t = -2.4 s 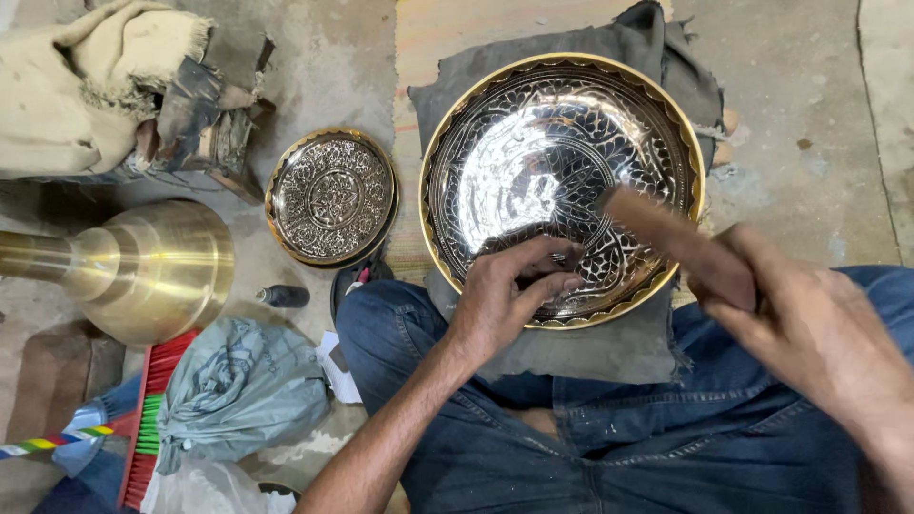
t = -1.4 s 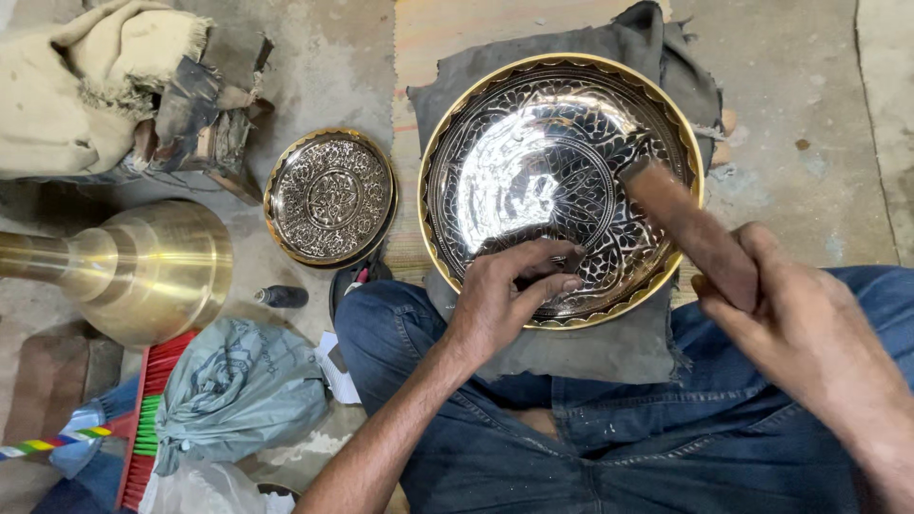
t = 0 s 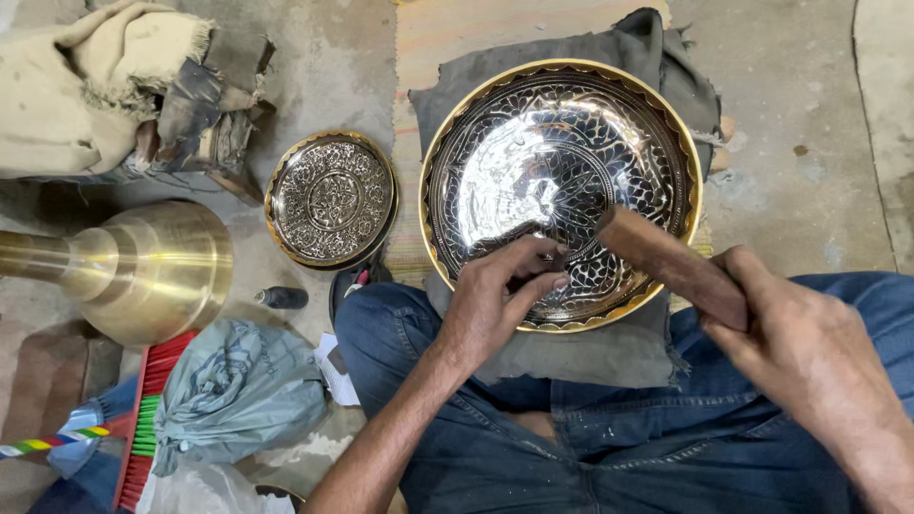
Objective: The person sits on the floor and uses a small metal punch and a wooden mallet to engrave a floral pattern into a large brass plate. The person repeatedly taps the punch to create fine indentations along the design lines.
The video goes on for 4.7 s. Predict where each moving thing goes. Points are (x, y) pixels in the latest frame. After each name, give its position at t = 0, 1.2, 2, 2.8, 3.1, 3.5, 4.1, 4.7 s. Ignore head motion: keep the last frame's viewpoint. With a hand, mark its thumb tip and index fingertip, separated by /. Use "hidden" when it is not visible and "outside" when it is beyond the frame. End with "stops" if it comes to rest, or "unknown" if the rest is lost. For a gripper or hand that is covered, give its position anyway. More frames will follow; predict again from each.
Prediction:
wooden mallet stick: (680, 268) (714, 222) (654, 281) (655, 289) (672, 279) (669, 281) (676, 280) (695, 190)
small metal punch: (554, 260) (553, 264) (554, 263) (557, 268) (562, 264) (565, 265) (568, 267) (527, 266)
left hand: (563, 282)/(557, 247) (558, 284)/(559, 251) (559, 287)/(558, 250) (556, 289)/(560, 252) (555, 289)/(563, 254) (557, 291)/(563, 253) (559, 295)/(567, 257) (544, 278)/(532, 250)
right hand: (713, 327)/(733, 284) (703, 289)/(739, 257) (703, 334)/(709, 291) (697, 335)/(710, 296) (694, 336)/(718, 293) (696, 337)/(718, 293) (702, 335)/(724, 287) (673, 248)/(714, 205)

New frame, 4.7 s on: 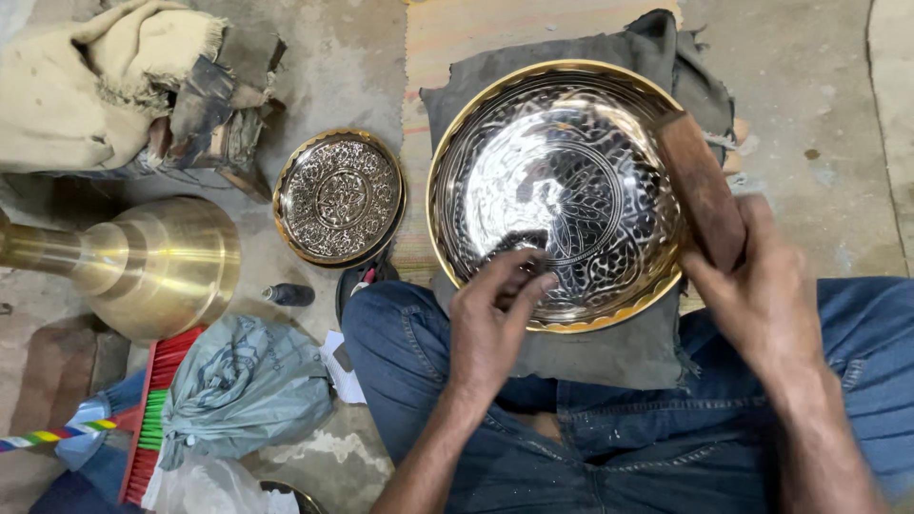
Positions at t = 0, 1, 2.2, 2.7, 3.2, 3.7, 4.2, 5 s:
wooden mallet stick: (704, 194) (681, 274) (674, 277) (694, 251) (781, 212) (717, 252) (666, 281) (667, 289)
small metal punch: (533, 268) (586, 261) (583, 262) (589, 260) (589, 264) (590, 266) (582, 267) (583, 271)
left hand: (550, 281)/(538, 252) (592, 283)/(591, 242) (588, 284)/(588, 241) (589, 287)/(589, 250) (587, 289)/(590, 254) stops
right hand: (681, 252)/(723, 210) (721, 314)/(728, 266) (715, 326)/(725, 287) (719, 307)/(738, 267) (753, 277)/(800, 265) (718, 312)/(758, 269) (711, 335)/(728, 296) (709, 343)/(725, 299)

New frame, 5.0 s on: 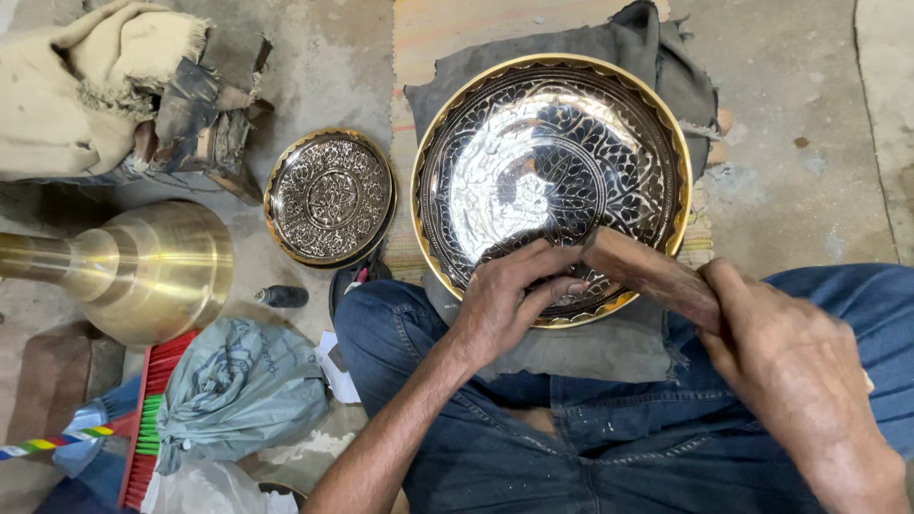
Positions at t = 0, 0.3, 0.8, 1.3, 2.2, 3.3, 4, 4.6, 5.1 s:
wooden mallet stick: (661, 280) (676, 274) (668, 267) (660, 257) (648, 274) (670, 240) (650, 281) (696, 225) (717, 228)
small metal punch: (577, 264) (554, 262) (566, 251) (560, 254) (560, 259) (548, 258) stops
left hand: (578, 288)/(580, 252) (560, 285)/(556, 248) (568, 279)/(563, 240) (564, 277)/(565, 241) (558, 281)/(562, 243) (557, 281)/(553, 246) (560, 276)/(558, 238) (555, 283)/(556, 248) (557, 283)/(557, 249)
right hand: (704, 332)/(718, 288) (708, 326)/(723, 283) (713, 321)/(723, 272) (701, 310)/(716, 271) (698, 326)/(710, 285) (700, 295)/(719, 248) (685, 330)/(682, 251) (690, 289)/(720, 268) (698, 292)/(736, 262)

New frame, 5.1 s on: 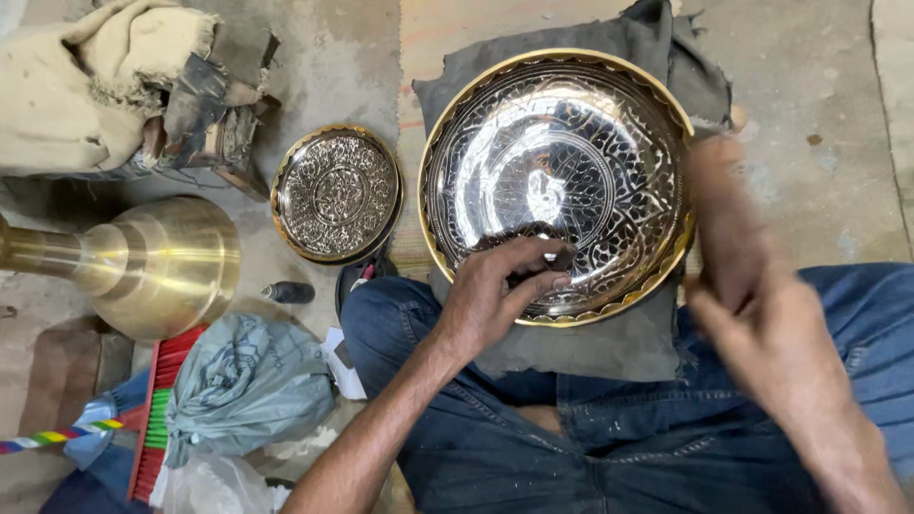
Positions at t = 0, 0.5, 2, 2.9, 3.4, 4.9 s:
wooden mallet stick: (725, 226) (683, 240) (688, 252) (651, 287) (692, 247) (709, 227)
small metal punch: (557, 258) (556, 259) (561, 265) (564, 269) (587, 248) (618, 236)
left hand: (563, 281)/(564, 246) (559, 282)/(562, 247) (557, 288)/(566, 258) (555, 292)/(563, 259) (587, 269)/(589, 236) (623, 263)/(620, 231)
right hand: (705, 290)/(744, 260) (687, 315)/(715, 276) (693, 318)/(726, 272) (695, 337)/(702, 281) (674, 289)/(714, 268) (755, 276)/(751, 209)

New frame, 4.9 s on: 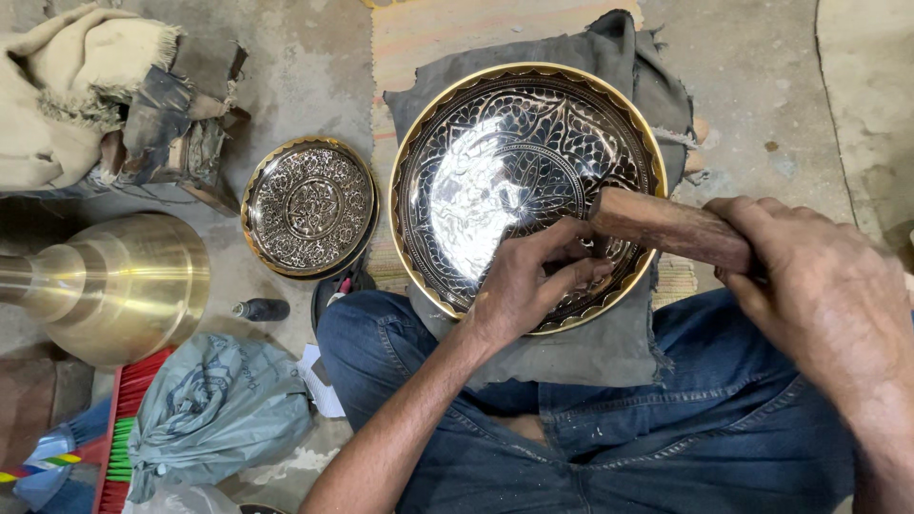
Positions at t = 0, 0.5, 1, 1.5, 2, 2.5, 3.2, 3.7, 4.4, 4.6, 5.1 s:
wooden mallet stick: (678, 231) (690, 236) (723, 211) (698, 234) (683, 260) (704, 241) (680, 258) (735, 197) (704, 231) (673, 255) (674, 253)
right hand: (724, 278)/(717, 213) (732, 266)/(740, 239) (728, 281)/(751, 243) (732, 289)/(750, 250) (723, 302)/(733, 262) (723, 294)/(741, 253) (720, 308)/(734, 270) (726, 268)/(762, 237) (722, 288)/(743, 245) (716, 294)/(725, 259) (720, 294)/(728, 262)

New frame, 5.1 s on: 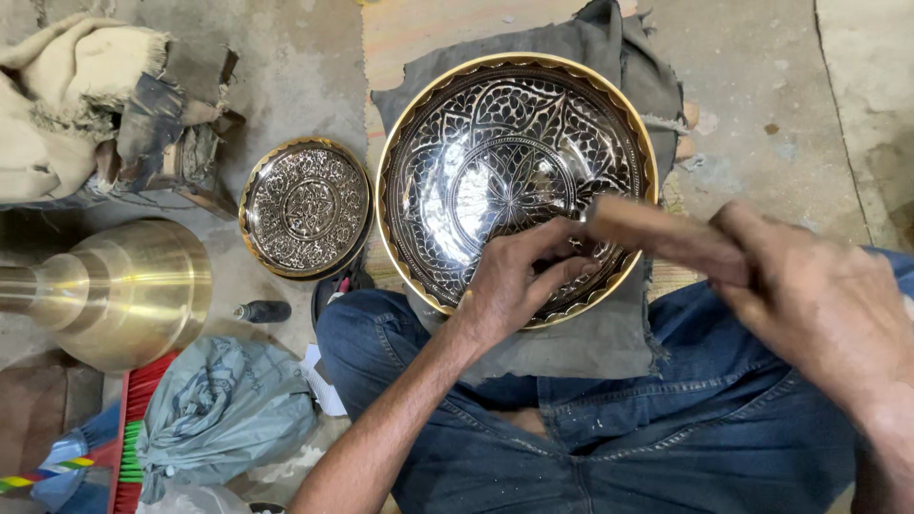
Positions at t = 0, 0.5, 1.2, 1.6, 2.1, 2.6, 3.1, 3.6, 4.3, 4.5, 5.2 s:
wooden mallet stick: (676, 240) (681, 237) (687, 239) (666, 244) (666, 244) (671, 239) (670, 235) (683, 221) (682, 225) (665, 243) (661, 246)
left hand: (592, 266)/(590, 237) (590, 267)/(591, 235) (587, 268)/(588, 235) (582, 269)/(580, 233) (581, 267)/(579, 227) (581, 268)/(583, 238) (579, 271)/(579, 234) (577, 268)/(579, 234) (575, 270)/(577, 239) (576, 268)/(575, 228) (573, 269)/(571, 231)
right hand: (723, 280)/(730, 247) (728, 283)/(740, 244) (726, 283)/(735, 235) (717, 285)/(724, 250) (718, 284)/(726, 248) (705, 279)/(712, 240) (705, 278)/(723, 240) (713, 272)/(733, 229) (707, 273)/(723, 238) (711, 275)/(719, 243) (710, 283)/(713, 243)

